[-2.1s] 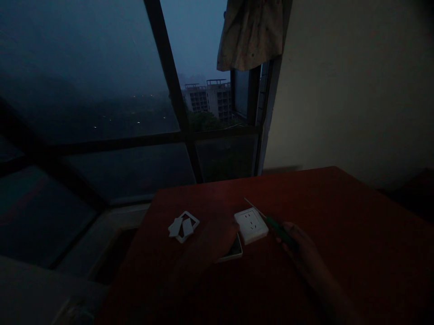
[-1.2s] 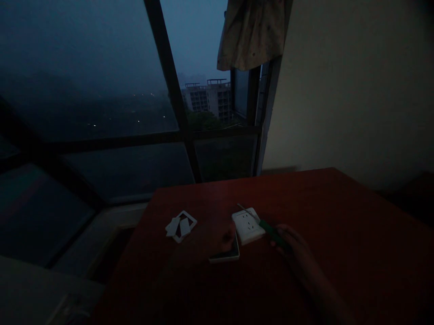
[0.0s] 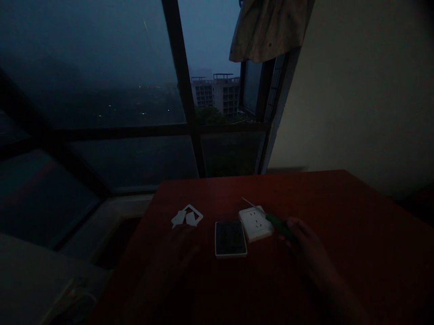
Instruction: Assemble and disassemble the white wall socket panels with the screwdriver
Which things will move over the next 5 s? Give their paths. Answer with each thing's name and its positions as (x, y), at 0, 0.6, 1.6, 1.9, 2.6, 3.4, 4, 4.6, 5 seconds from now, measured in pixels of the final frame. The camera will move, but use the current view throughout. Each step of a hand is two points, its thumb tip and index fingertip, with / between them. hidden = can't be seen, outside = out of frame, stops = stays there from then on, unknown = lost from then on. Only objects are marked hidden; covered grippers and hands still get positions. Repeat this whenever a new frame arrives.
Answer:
green-handled screwdriver: (271, 219) (256, 217) (235, 208) (226, 204) (225, 208) stops
left hand: (192, 246)/(194, 229) (227, 255)/(222, 221) (227, 254)/(224, 221) (225, 253)/(221, 221) stops
right hand: (289, 222)/(283, 224) (253, 211)/(251, 215) (227, 211)/(230, 213) (215, 203)/(224, 202) (214, 204)/(218, 196) (208, 202)/(217, 199) (217, 204)/(220, 199) (216, 206)/(217, 199) (213, 205)/(214, 197)

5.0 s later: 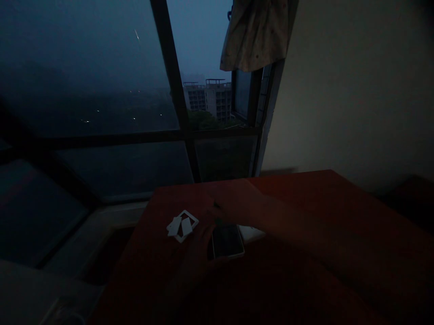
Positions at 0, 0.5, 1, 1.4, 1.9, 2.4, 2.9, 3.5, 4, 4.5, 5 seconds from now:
right hand: (209, 209)/(209, 201) (209, 211)/(208, 204) (212, 212)/(206, 203) (212, 214)/(203, 204) (205, 222)/(196, 209) (208, 214)/(204, 205) (210, 217)/(204, 205) (211, 208)/(213, 203) (213, 210)/(214, 204) (212, 211)/(211, 204) (213, 218)/(208, 206)

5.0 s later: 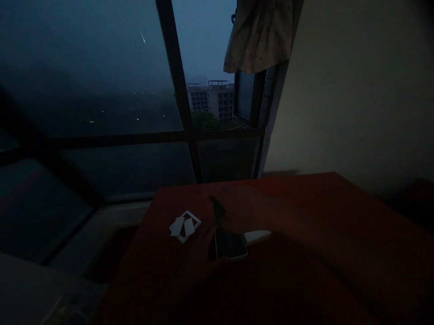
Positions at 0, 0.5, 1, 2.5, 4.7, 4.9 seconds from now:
green-handled screwdriver: (218, 213) (220, 211) (220, 209) (244, 211) (263, 244) (263, 243)
right hand: (216, 219)/(211, 206) (216, 212)/(211, 201) (216, 212)/(213, 202) (258, 211)/(249, 202) (281, 242)/(277, 239) (281, 242)/(278, 239)

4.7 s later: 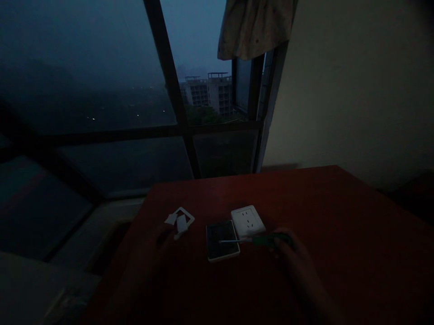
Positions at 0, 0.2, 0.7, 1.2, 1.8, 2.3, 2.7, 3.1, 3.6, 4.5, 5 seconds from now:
green-handled screwdriver: (258, 240) (258, 240) (262, 240) (259, 240) (261, 242) (260, 242) (255, 241) (238, 240) (246, 238) (238, 224) (247, 245)
dark grey switch module: (222, 240) (222, 240) (222, 240) (225, 240) (224, 241) (224, 242) (218, 239) (194, 252) (197, 252) (214, 248) (214, 248)
off-white mounting box: (224, 256) (224, 256) (224, 256) (224, 256) (230, 248) (231, 248) (232, 243) (223, 242) (228, 247) (202, 214) (176, 208)
right hand: (277, 238)/(273, 235) (277, 238)/(274, 235) (280, 238)/(277, 233) (274, 246)/(266, 237) (269, 247)/(262, 239) (268, 250)/(260, 239) (255, 253)/(251, 243) (241, 247)/(241, 249) (251, 251)/(247, 251) (243, 238)/(239, 241) (251, 258)/(244, 252)

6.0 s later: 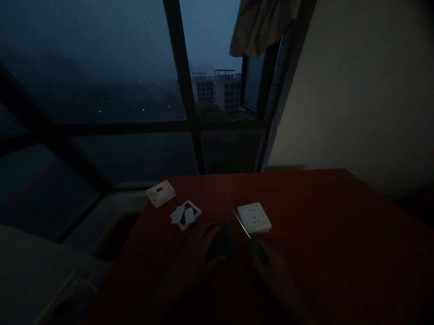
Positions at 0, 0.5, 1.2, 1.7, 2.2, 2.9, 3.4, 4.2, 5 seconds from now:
green-handled screwdriver: (252, 240) (252, 240) (251, 239) (251, 239) (238, 235) stops
white switch rocker cover: (177, 214) (177, 214) (177, 217) (190, 219) (227, 242) (227, 243) (227, 246) stops
left hand: (219, 258)/(222, 228) (200, 228)/(199, 210) (179, 225)/(186, 205) (195, 227)/(196, 207) (228, 255)/(231, 229) (221, 243)/(221, 229) (222, 247)/(224, 231) (222, 238)/(223, 232) (223, 241)/(223, 233)
right hand: (254, 252)/(247, 246) (255, 252)/(249, 243) (253, 252)/(247, 244) (252, 251)/(248, 244) (237, 243)/(234, 244) (233, 243)/(233, 239) (234, 246)/(233, 237) (236, 242)/(234, 240) (231, 247)/(234, 240)

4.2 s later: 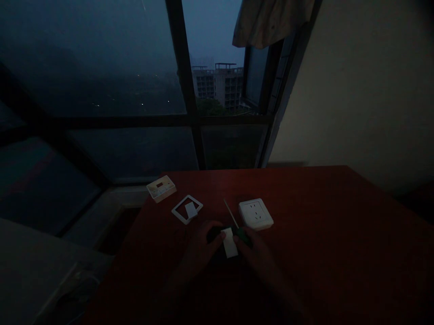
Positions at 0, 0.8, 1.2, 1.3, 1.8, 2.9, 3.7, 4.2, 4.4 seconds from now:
white switch rocker cover: (191, 209) (191, 209) (191, 209) (191, 209) (191, 209) (191, 209) (191, 210) (202, 216) (218, 244)
left hand: (223, 233)/(224, 228) (223, 236)/(224, 228) (225, 245)/(225, 229) (225, 245)/(225, 229) (226, 240)/(227, 232) (226, 241)/(227, 230) (193, 217)/(194, 201) (204, 228)/(204, 206) (218, 256)/(222, 226)

